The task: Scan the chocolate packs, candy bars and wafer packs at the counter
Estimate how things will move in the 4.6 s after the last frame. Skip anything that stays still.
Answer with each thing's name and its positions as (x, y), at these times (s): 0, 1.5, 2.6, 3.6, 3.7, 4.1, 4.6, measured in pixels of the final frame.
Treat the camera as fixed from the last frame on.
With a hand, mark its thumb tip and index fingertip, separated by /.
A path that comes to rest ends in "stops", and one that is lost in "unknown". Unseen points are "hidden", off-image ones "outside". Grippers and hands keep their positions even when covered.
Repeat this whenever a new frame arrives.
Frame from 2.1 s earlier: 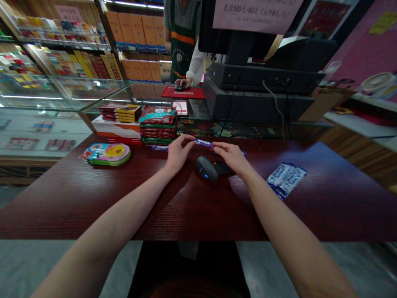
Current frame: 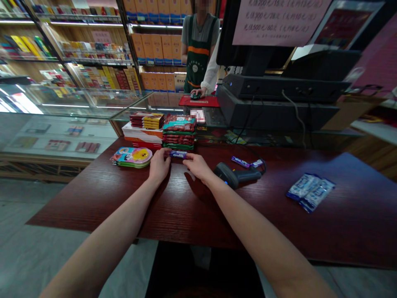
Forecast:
left hand: (168, 158)/(171, 151) (173, 157)/(175, 145) (200, 156)/(208, 152) (227, 159)/(234, 155) (228, 159)/(235, 154) (230, 159)/(233, 156) (226, 160)/(227, 156)
right hand: (184, 162)/(179, 160) (185, 159)/(185, 150) (244, 158)/(235, 154) (246, 163)/(246, 163) (246, 163)/(245, 163) stops

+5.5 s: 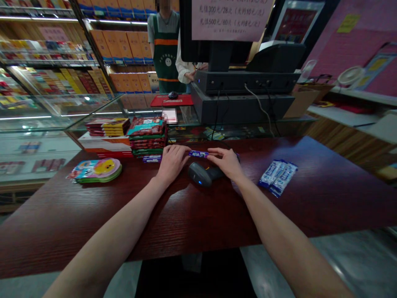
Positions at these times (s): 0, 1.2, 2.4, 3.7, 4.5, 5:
purple candy bar: (198, 154) (199, 155) (191, 150) stops
gray handheld barcode scanner: (206, 175) (206, 175) (206, 175) (210, 166) (207, 172) (207, 176)
left hand: (189, 156)/(190, 151) (191, 157)/(192, 154) (183, 153)/(184, 151) (180, 151)/(181, 148) stops
right hand: (207, 156)/(206, 151) (209, 154)/(207, 153) (212, 181)/(206, 163) (213, 173)/(209, 163) (213, 180)/(207, 168) (214, 184)/(206, 170)

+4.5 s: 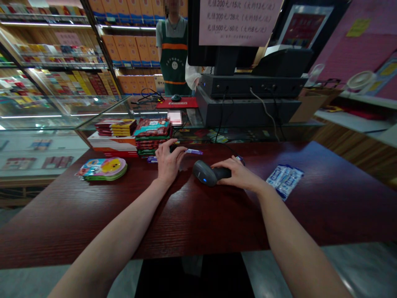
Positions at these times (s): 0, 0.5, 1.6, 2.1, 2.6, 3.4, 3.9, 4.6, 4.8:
purple candy bar: (194, 151) (194, 152) (201, 155) (202, 156) (201, 155) (157, 157) stops
left hand: (184, 153)/(185, 149) (185, 153)/(186, 149) (191, 156)/(192, 153) (193, 158)/(195, 151) (191, 158)/(193, 153) (149, 158)/(151, 154) (145, 162)/(145, 160) (146, 166)/(148, 162) (145, 166)/(148, 163)
right hand: (216, 182)/(211, 170) (217, 186)/(209, 172) (210, 158)/(209, 158) (211, 157)/(209, 156) (209, 159)/(207, 154) (166, 159)/(167, 160) (161, 162)/(161, 165) (164, 164)/(164, 164) (164, 164)/(164, 163)

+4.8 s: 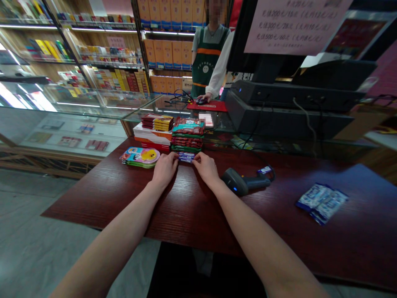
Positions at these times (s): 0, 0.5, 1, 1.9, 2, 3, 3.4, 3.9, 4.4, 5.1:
purple candy bar: (265, 170) (265, 170) (265, 170) (265, 170) (265, 170) (265, 170) (266, 170) (263, 169) (259, 166) (246, 164)
left hand: (177, 160)/(179, 157) (177, 160)/(179, 158) (177, 161)/(179, 157) (185, 160)/(190, 146) (188, 160)/(193, 146) (231, 158)/(239, 153) (239, 160)/(246, 156) (242, 162)/(249, 159) (246, 165)/(252, 160) (241, 165)/(243, 163)
right hand: (194, 161)/(194, 161) (194, 160)/(194, 159) (196, 162)/(194, 160) (212, 153)/(206, 151) (222, 153)/(214, 150) (272, 166)/(260, 163) (273, 170)/(262, 167) (268, 171)/(261, 166) (261, 167)/(255, 163) (251, 165)/(245, 162)

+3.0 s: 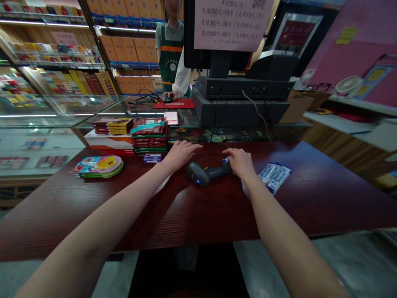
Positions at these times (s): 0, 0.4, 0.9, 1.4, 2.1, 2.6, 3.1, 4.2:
purple candy bar: (228, 159) (228, 159) (227, 159) (223, 156) (210, 156) (206, 158) (198, 155) (185, 154)
left hand: (194, 153)/(201, 147) (203, 153)/(209, 148) (207, 155)/(213, 151) (210, 157)/(215, 152) (206, 158)/(207, 155) (200, 159)/(201, 157) (189, 156)/(190, 155) (177, 157)/(178, 155)
right hand: (231, 154)/(223, 153) (233, 158)/(225, 156) (231, 159)/(225, 156) (224, 157)/(219, 154) (214, 156)/(209, 154) (210, 158)/(205, 156) (210, 159)/(206, 156) (212, 181)/(203, 166)

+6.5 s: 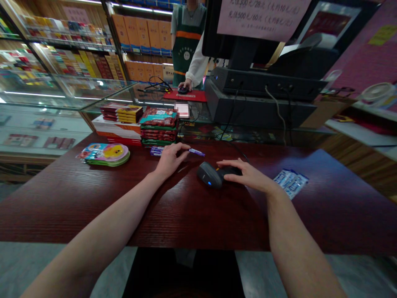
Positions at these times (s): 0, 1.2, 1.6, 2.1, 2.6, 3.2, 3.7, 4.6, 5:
purple candy bar: (196, 152) (205, 152) (207, 153) (199, 144) (179, 140) (159, 149) stops
left hand: (188, 152)/(190, 150) (195, 153)/(198, 150) (195, 153)/(198, 148) (189, 147)/(191, 139) (170, 144)/(170, 135) (149, 152)/(152, 144) (146, 159)/(151, 153) stops
right hand: (223, 176)/(216, 165) (213, 157)/(212, 153) (215, 157)/(216, 151) (208, 150)/(207, 142) (182, 148)/(184, 137) (165, 160)/(167, 147) (163, 166)/(165, 153) (161, 169)/(161, 151) (162, 170)/(165, 152)

